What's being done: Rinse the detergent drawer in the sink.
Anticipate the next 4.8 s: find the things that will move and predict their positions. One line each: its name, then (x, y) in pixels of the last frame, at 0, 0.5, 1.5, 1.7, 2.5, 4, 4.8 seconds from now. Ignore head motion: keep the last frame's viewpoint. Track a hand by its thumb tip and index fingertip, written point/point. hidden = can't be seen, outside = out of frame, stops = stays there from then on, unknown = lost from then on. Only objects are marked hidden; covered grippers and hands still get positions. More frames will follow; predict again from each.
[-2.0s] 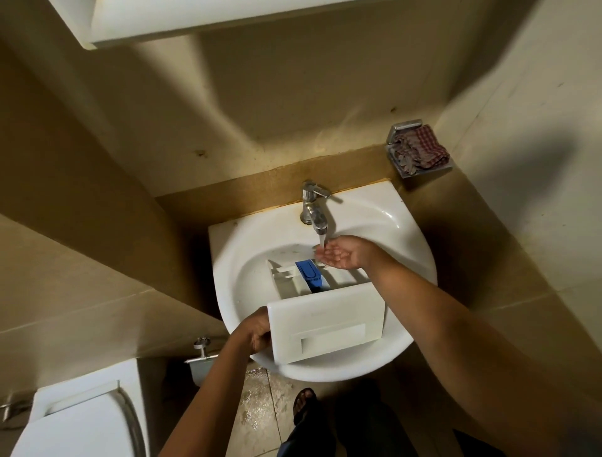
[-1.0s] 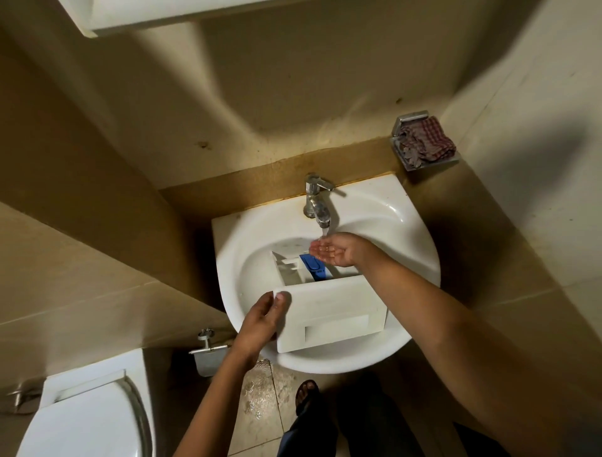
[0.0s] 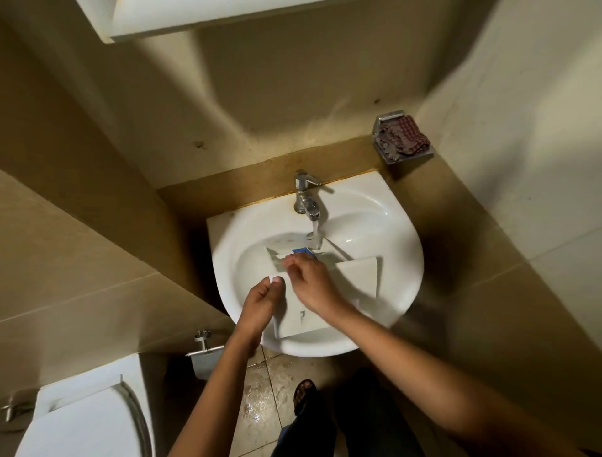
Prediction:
white detergent drawer with blue insert: (320, 287) (318, 290) (316, 288) (314, 286) (311, 285) (289, 255) (292, 249)
left hand: (280, 275)/(285, 294) (269, 279)/(280, 291) (271, 278)/(279, 294) (270, 278)/(282, 289) (273, 275)/(279, 295) (244, 271)/(274, 282) (289, 293)/(276, 273)
right hand: (292, 265)/(283, 266) (351, 277)/(369, 248) (340, 270)/(375, 261) (359, 237)/(355, 231) (310, 228)/(305, 225) (317, 220)/(310, 219) (321, 230)/(318, 222)

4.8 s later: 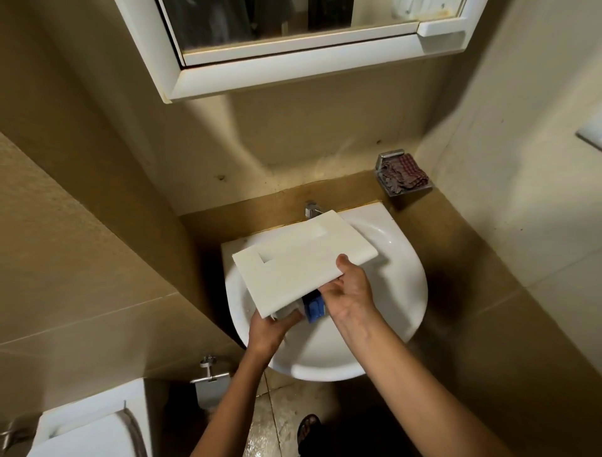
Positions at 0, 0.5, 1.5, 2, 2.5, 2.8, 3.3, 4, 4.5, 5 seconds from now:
white detergent drawer with blue insert: (303, 273) (296, 275) (272, 303) (265, 313) (268, 309) (266, 307) (293, 298) (329, 289) (349, 293) (320, 293)
left hand: (300, 315)/(287, 296) (286, 301)/(268, 276) (230, 295)/(246, 313) (234, 307)/(233, 326) (235, 299)/(233, 331) (228, 297)/(225, 325) (275, 281)/(271, 295) (322, 292)/(318, 297) (335, 293)/(333, 300) (323, 304)/(318, 309)
right hand: (330, 256)/(327, 248) (331, 269)/(331, 261) (302, 258)/(295, 259) (324, 255)/(314, 253) (286, 249)/(274, 245) (302, 275)/(295, 261) (322, 276)/(323, 278) (342, 262)/(345, 262) (362, 259)/(366, 262) (327, 258)/(332, 261)

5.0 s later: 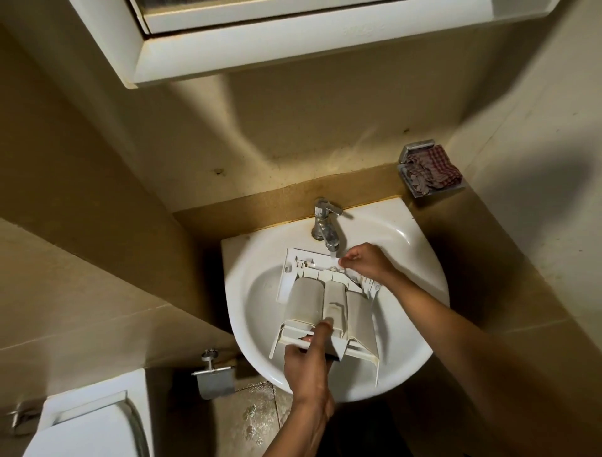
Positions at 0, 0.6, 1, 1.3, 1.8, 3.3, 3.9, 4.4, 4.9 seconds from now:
white detergent drawer with blue insert: (329, 305) (319, 311) (311, 305) (308, 304) (307, 300) (304, 300) (301, 297) (307, 299) (323, 301)
left hand: (332, 325)/(326, 328) (311, 327)/(305, 330) (310, 321)/(301, 326) (307, 320)/(299, 328) (305, 310)/(301, 321) (316, 312)/(302, 308) (310, 312)/(298, 308) (314, 309)/(295, 302) (315, 296)/(305, 293)
right hand: (338, 263)/(343, 266) (337, 275)/(329, 272) (325, 266)/(331, 268) (342, 270)/(334, 259) (351, 264)/(335, 252) (335, 270)/(334, 270) (330, 264)/(332, 262) (339, 272)/(342, 270) (371, 288)/(365, 290)

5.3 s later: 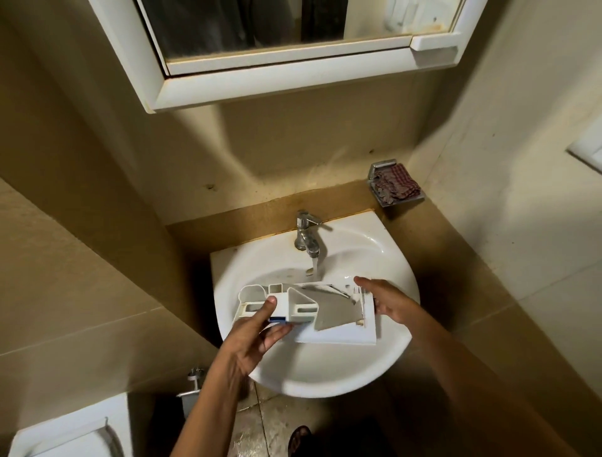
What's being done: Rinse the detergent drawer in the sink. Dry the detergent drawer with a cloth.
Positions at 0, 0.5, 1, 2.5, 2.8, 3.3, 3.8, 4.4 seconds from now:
white detergent drawer with blue insert: (309, 309) (325, 320) (324, 301) (282, 313) (287, 317) (286, 316) stops
left hand: (277, 303)/(282, 306) (273, 310)/(289, 320) (288, 296)/(301, 313) (266, 321)/(266, 315) (255, 323)/(264, 320) (252, 321)/(263, 319) stops
right hand: (354, 281)/(351, 288) (373, 289)/(373, 289) (363, 312)/(368, 287) (325, 240)/(316, 235) (321, 229)/(320, 231) (321, 235)/(318, 231) (389, 194)/(403, 192) (422, 159)/(420, 166)

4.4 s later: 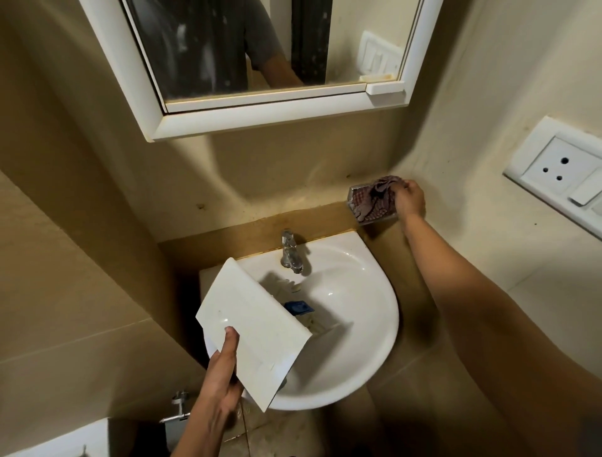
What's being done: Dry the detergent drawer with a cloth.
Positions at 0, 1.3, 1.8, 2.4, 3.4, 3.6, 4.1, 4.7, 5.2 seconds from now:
white detergent drawer with blue insert: (270, 322) outside hidden hidden hidden hidden hidden hidden hidden
red checkered cloth: (376, 199) outside hidden hidden hidden hidden hidden hidden hidden
left hand: (235, 328)/(250, 330) outside unknown
right hand: (391, 182)/(390, 188) outside unknown

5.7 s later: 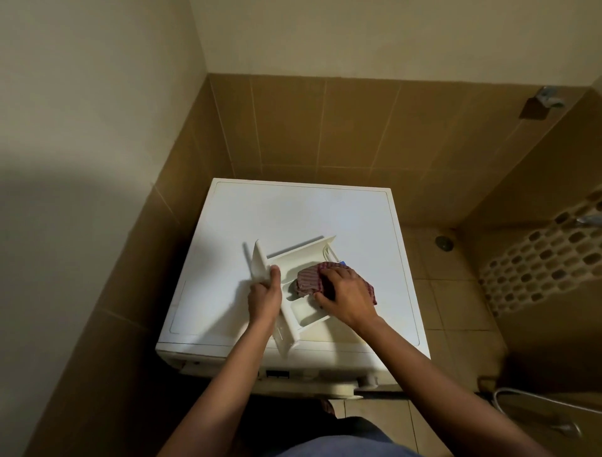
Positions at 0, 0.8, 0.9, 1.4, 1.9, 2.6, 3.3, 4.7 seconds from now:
white detergent drawer with blue insert: (297, 288) (297, 274) stops
red checkered cloth: (329, 282) (285, 267) (302, 270) (311, 269) (299, 263) (307, 248) (280, 257) (282, 240)
left hand: (274, 262)/(276, 283) (267, 249)/(272, 262) (267, 250)/(271, 262) (267, 250)/(270, 264) (267, 247)/(268, 261) (266, 249)/(258, 238) stops
right hand: (314, 295)/(323, 270) (277, 274)/(275, 254) (276, 283)/(271, 261) (283, 273)/(285, 254) (294, 251)/(300, 262) (314, 233)/(311, 247) (276, 269)/(267, 240) (271, 250)/(273, 235)

